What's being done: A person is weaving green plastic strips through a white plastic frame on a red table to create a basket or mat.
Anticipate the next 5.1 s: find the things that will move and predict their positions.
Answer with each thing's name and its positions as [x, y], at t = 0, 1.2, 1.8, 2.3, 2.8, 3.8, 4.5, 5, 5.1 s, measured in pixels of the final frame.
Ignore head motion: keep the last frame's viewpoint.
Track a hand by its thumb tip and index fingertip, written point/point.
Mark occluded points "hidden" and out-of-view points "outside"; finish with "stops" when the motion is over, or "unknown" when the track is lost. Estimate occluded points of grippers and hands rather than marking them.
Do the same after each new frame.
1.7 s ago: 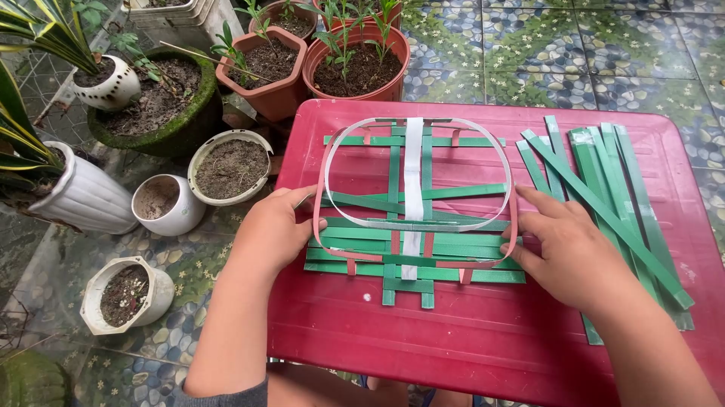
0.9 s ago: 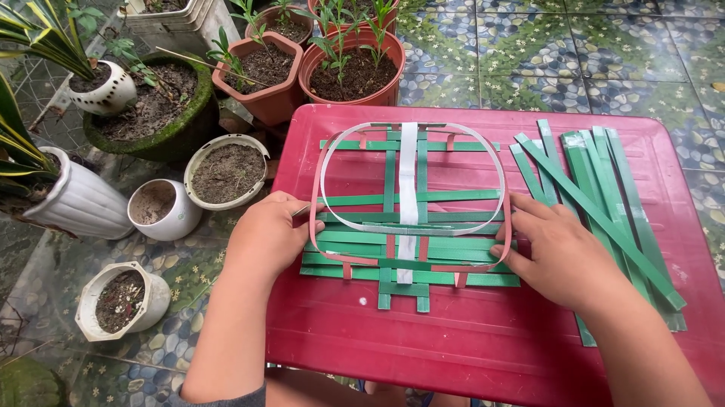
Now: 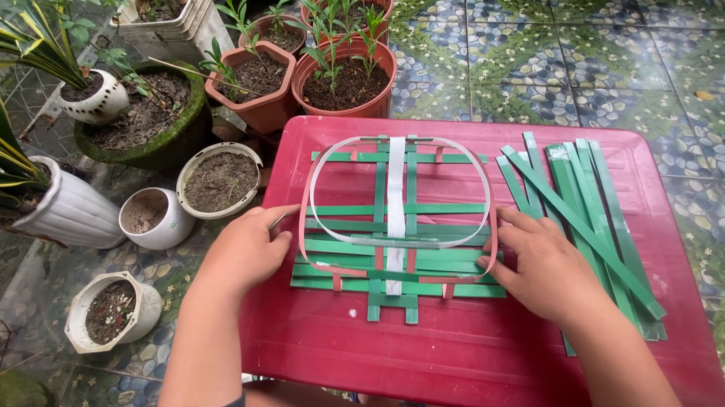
green plastic strip: hidden hidden [241, 207] [393, 195] [623, 177] [508, 179] [420, 176] stops
green plastic strip: [582, 230] [582, 230] [582, 230] [582, 230] [582, 230] [582, 230] [582, 230] [562, 215] [562, 215]
right hand: [486, 262]/[490, 257] [525, 222]/[517, 219] [523, 204]/[518, 201] [549, 222]/[533, 195] [724, 229]/[723, 222] [604, 175]/[594, 173] [513, 186]/[512, 168] [546, 237]/[559, 227] [540, 237]/[560, 227]

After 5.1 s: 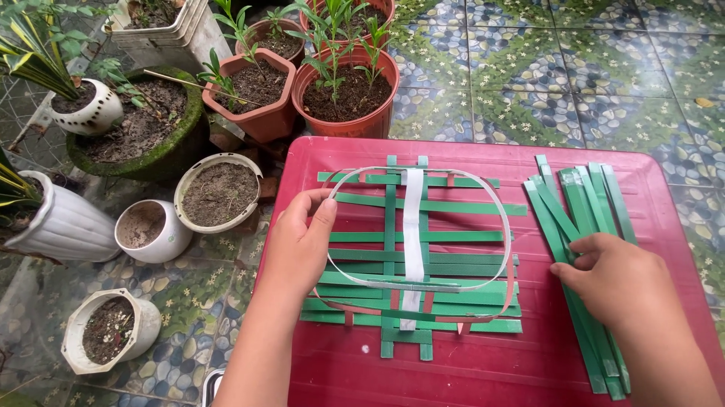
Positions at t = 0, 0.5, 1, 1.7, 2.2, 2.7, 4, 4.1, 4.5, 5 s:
green plastic strip: [577, 240] [593, 250] [593, 250] [463, 275] [182, 206] [278, 216] [393, 216] [396, 217] [418, 217] [421, 216]
left hand: [329, 203]/[333, 196] [319, 200]/[329, 193] [315, 197]/[326, 189] [339, 216]/[335, 215] [57, 241]/[57, 256] [151, 201]/[149, 216] [317, 215]/[314, 226] [325, 217]/[317, 226] [336, 219]/[315, 221] [333, 222]/[314, 220]
right hand: [557, 265]/[576, 254] [577, 258]/[600, 241] [591, 256]/[598, 257] [530, 285]/[522, 249] [452, 303]/[450, 273] [415, 307]/[401, 272] [425, 299]/[400, 278] [426, 298]/[401, 277] [431, 298]/[406, 273] [536, 225]/[530, 189]

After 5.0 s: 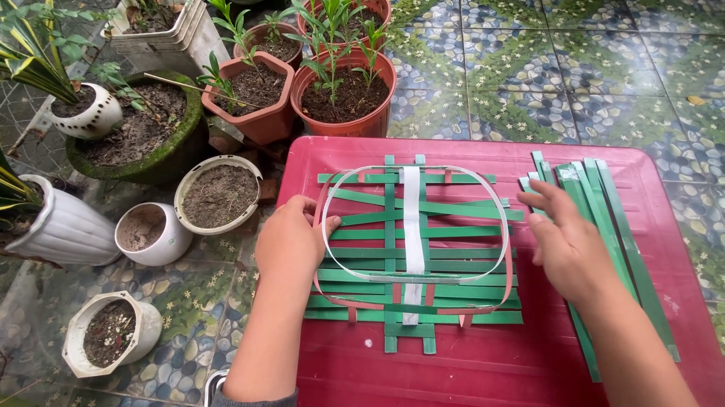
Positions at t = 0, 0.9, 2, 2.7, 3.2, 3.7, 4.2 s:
green plastic strip: [428, 207] [428, 209] [425, 205] [417, 203] [397, 204] [404, 203] [404, 203]
left hand: [336, 220]/[317, 218] [331, 222]/[318, 212] [336, 217]/[326, 184] [339, 227]/[326, 184] [332, 222]/[315, 194] [334, 223]/[314, 188] [358, 263]/[315, 184]
right hand: [536, 218]/[529, 184] [511, 232]/[507, 203] [519, 227]/[513, 184] [503, 236]/[508, 191] [498, 244]/[505, 199] stops

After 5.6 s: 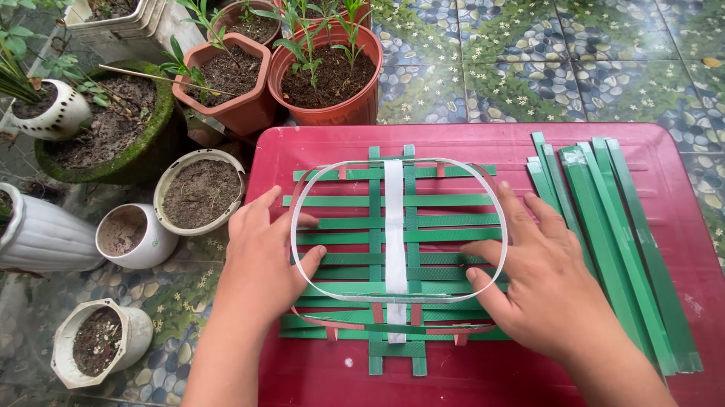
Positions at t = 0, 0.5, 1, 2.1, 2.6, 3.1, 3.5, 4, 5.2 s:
green plastic strip: [385, 200] [385, 200] [385, 200] [386, 204] [387, 211] [386, 229] [387, 233] stops
green plastic strip: [406, 222] [405, 222] [409, 241] stops
left hand: [319, 255]/[311, 226] [334, 262]/[325, 229] [336, 276]/[329, 247] [349, 265]/[319, 205] [356, 258]/[326, 207] [347, 272]/[322, 231] [348, 273]/[323, 238] [321, 271]/[321, 230] [301, 260]/[319, 251]
right hand: [474, 274]/[464, 261] [475, 264]/[471, 230] [467, 273]/[469, 243] [468, 256]/[473, 219] [464, 249]/[473, 217] [469, 256]/[474, 229] [466, 258]/[472, 237] [493, 247]/[482, 223] [612, 277]/[605, 259]

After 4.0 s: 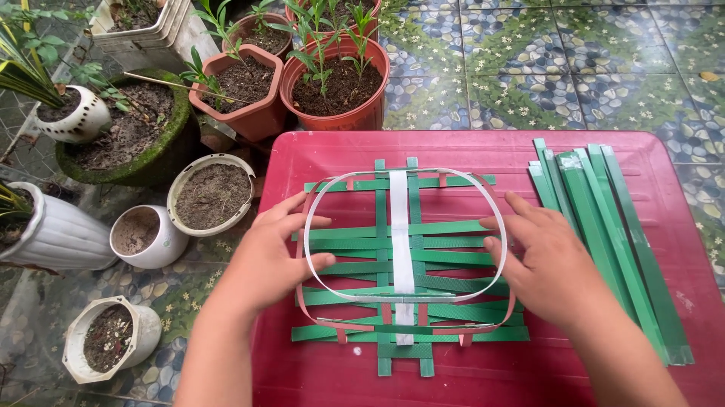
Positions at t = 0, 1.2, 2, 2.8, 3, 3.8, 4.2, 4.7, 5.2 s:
green plastic strip: hidden [593, 254] [402, 274] [161, 250] [217, 235] [322, 218] [386, 213] [400, 209] [406, 208]
left hand: [331, 264]/[331, 226] [316, 246]/[333, 239] [292, 233]/[302, 241] [45, 264]/[59, 252] [108, 232]/[121, 227] [224, 207]/[242, 205] [291, 216]/[302, 217] [310, 209]/[305, 219] [320, 214]/[304, 208]
right hand: [492, 243]/[482, 222] [605, 273]/[598, 258] [473, 310]/[454, 297] [445, 311]/[445, 290] [423, 319]/[424, 283] [426, 307]/[432, 297] [427, 307]/[434, 300] [426, 306]/[433, 296] [429, 310]/[433, 286]

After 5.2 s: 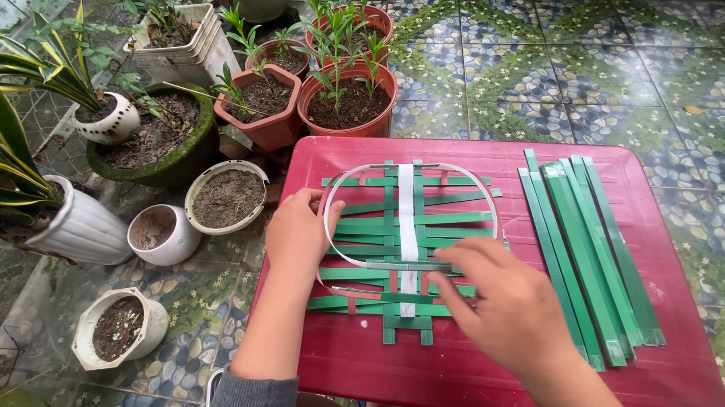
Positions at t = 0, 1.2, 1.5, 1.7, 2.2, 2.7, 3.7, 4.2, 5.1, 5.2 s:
green plastic strip: [551, 260] [551, 260] [551, 260] [559, 260] [562, 261] [564, 259] [559, 259] [643, 200] [607, 203] [607, 201]
left hand: [339, 204]/[324, 200] [336, 212]/[321, 202] [332, 212]/[320, 202] [320, 208]/[304, 199] [320, 208]/[310, 199] [325, 208]/[315, 200] [332, 205]/[319, 204] [333, 204]/[319, 204] [315, 199]/[320, 193] [318, 195]/[323, 188]
right hand: [435, 276]/[438, 257] [512, 226]/[500, 198] [536, 225]/[526, 205] [543, 249]/[569, 249] [554, 261]/[558, 248] [547, 263]/[557, 248] [540, 262]/[553, 247] [625, 211]/[615, 202] [596, 201]/[576, 194] [610, 200]/[594, 194]

